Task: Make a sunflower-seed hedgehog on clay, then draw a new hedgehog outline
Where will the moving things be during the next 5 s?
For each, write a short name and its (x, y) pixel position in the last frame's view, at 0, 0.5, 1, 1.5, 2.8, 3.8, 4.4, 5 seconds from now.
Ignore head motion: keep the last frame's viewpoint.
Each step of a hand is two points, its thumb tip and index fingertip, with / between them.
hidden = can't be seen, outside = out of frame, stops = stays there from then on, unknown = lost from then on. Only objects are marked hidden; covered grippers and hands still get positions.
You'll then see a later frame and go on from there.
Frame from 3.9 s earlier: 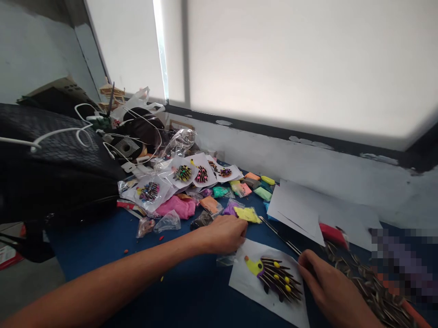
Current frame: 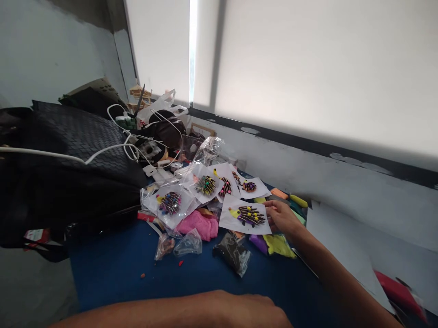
small clear bag of yellow clay: hidden hidden hidden (294, 294) (311, 322) (276, 234) (283, 235) (283, 236)

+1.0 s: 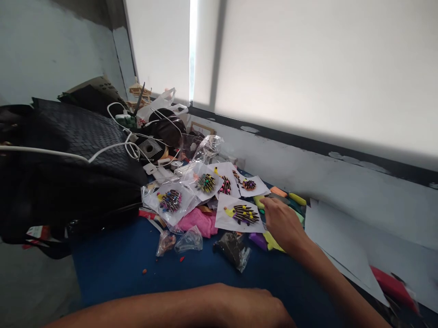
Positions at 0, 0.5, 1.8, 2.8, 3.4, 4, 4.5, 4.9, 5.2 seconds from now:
small clear bag of yellow clay: hidden (293, 288) (309, 315) (275, 232) (282, 232) stops
small blank white paper sheet: (338, 242) (338, 242) (338, 242) (338, 242) (338, 242) (338, 242) (340, 239) (328, 285) outside
right hand: (254, 209)/(256, 201) (310, 279)/(298, 284) (329, 316)/outside (273, 239)/(275, 233) (278, 248)/(282, 239) (332, 260)/(334, 251) (331, 254)/(333, 245) (365, 314)/(347, 299) outside

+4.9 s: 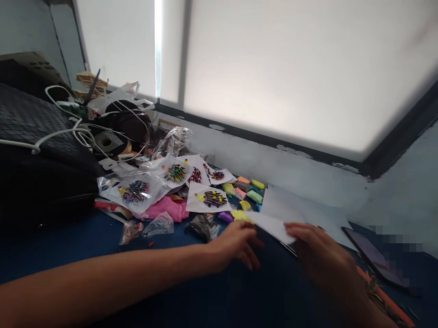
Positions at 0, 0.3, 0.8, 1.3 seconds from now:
small blank white paper sheet: (275, 226) (270, 268) (241, 292) (262, 300)
left hand: (257, 236)/(264, 237) (252, 236)/(256, 225) (251, 248)/(265, 258) (266, 266)/(290, 259)
right hand: (296, 238)/(287, 233) (274, 308)/(271, 297) (293, 285)/(285, 269) (314, 282)/(313, 287)

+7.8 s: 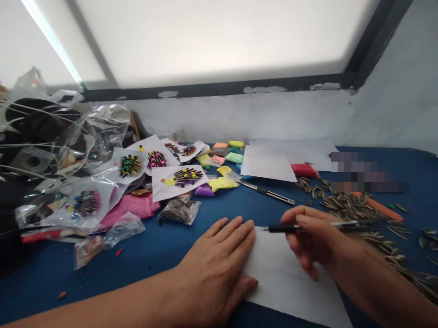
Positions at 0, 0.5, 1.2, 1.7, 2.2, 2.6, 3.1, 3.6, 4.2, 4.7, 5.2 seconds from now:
small blank white paper sheet: (287, 276) (266, 261) stops
black and clear pen: (315, 227) (298, 215) (306, 228) (292, 235) (289, 236) (288, 236) (294, 237) (290, 234) (292, 235) (291, 235) (286, 223)
left hand: (257, 284)/(258, 237) (253, 269)/(251, 225) (258, 292)/(246, 218) (258, 290)/(246, 218) (250, 277)/(245, 219) (252, 278)/(244, 218) (255, 283)/(243, 215) (254, 279)/(244, 216) (255, 284)/(243, 214) (256, 285)/(242, 214) (252, 283)/(244, 215)
right hand: (293, 212)/(284, 224) (266, 213)/(280, 237) (258, 226)/(267, 240) (252, 234)/(253, 245) (252, 232)/(255, 250) (251, 234)/(252, 246) (254, 233)/(256, 245) (257, 233)/(256, 242) (257, 234)/(256, 244) (256, 233)/(253, 239) (254, 223)/(257, 242)

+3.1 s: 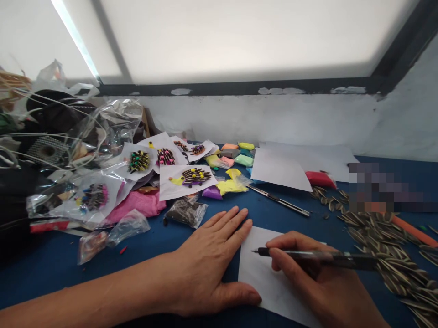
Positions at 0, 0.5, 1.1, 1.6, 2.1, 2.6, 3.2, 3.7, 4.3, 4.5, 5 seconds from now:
black and clear pen: (313, 257) (308, 253) (309, 253) (309, 253) (303, 239) (293, 239) (294, 241) (296, 241) (297, 243) (299, 247) (305, 249)
left hand: (265, 304)/(252, 223) (265, 300)/(253, 225) (266, 306)/(252, 223) (267, 307)/(252, 222) (263, 303)/(254, 224) (261, 293)/(257, 226) (259, 295)/(258, 228) (256, 299)/(260, 229) (259, 302)/(262, 229) (260, 305)/(261, 230) (260, 305)/(261, 230)
right hand: (267, 247)/(267, 259) (270, 247)/(267, 256) (269, 248)/(266, 258) (269, 247)/(263, 252) (267, 235)/(269, 257) (261, 236)/(268, 262) (261, 238)/(263, 257) (262, 240)/(264, 257) (261, 241)/(266, 260) (263, 247)/(261, 258) (269, 244)/(268, 261)

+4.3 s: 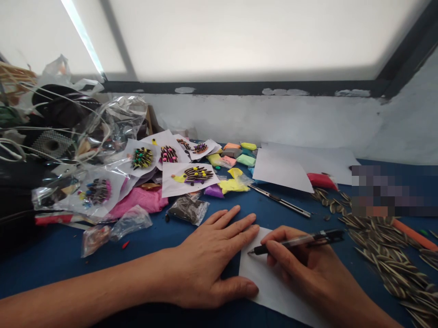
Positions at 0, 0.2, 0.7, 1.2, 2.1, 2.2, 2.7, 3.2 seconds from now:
black and clear pen: (298, 242) (300, 246) (306, 249) (303, 250) (303, 250) (303, 250) (306, 250) (310, 251)
right hand: (262, 240)/(266, 259) (265, 246)/(262, 257) (271, 243)/(269, 260) (266, 247)/(264, 258) (267, 248)/(262, 257) (267, 247)/(262, 258) (269, 246)/(268, 263) (274, 248)/(275, 265)

